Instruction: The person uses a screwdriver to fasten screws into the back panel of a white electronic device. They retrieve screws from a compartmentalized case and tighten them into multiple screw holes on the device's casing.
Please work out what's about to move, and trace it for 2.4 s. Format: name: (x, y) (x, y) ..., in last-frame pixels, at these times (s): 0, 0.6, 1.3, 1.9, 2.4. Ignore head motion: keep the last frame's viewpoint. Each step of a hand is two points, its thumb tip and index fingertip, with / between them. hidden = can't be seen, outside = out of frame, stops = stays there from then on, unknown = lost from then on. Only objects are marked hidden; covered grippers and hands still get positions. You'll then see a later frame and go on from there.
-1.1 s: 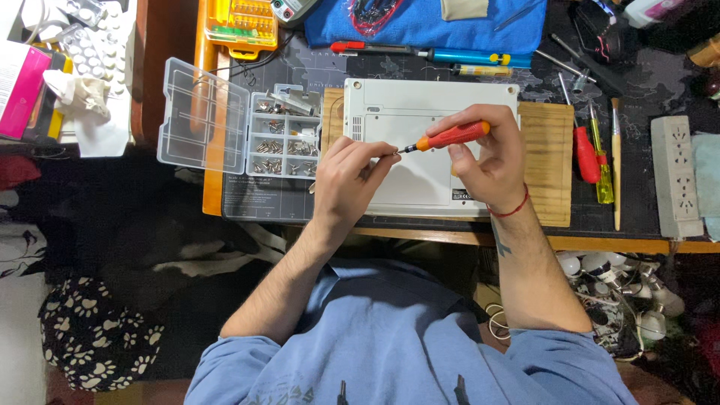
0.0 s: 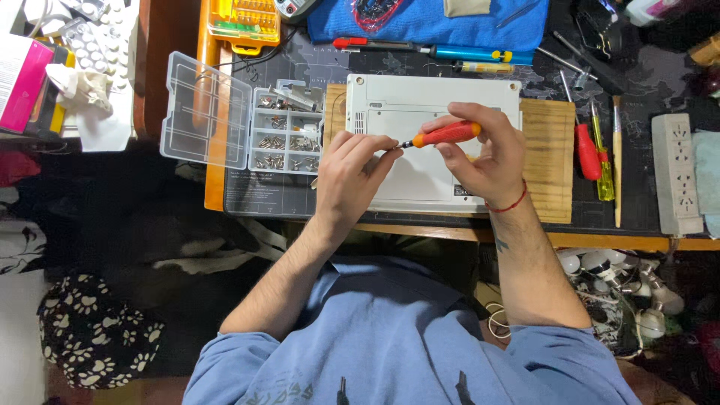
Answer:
red and orange screwdriver: (443, 135) (405, 113) stops
small metal screw: (399, 146) (368, 138) stops
left hand: (397, 149)/(398, 143) (348, 156)/(357, 154) (349, 166)/(364, 153) stops
right hand: (438, 144)/(452, 106) (401, 123)/(401, 90) (397, 126)/(399, 95) (398, 125)/(399, 95) (402, 121)/(405, 89)

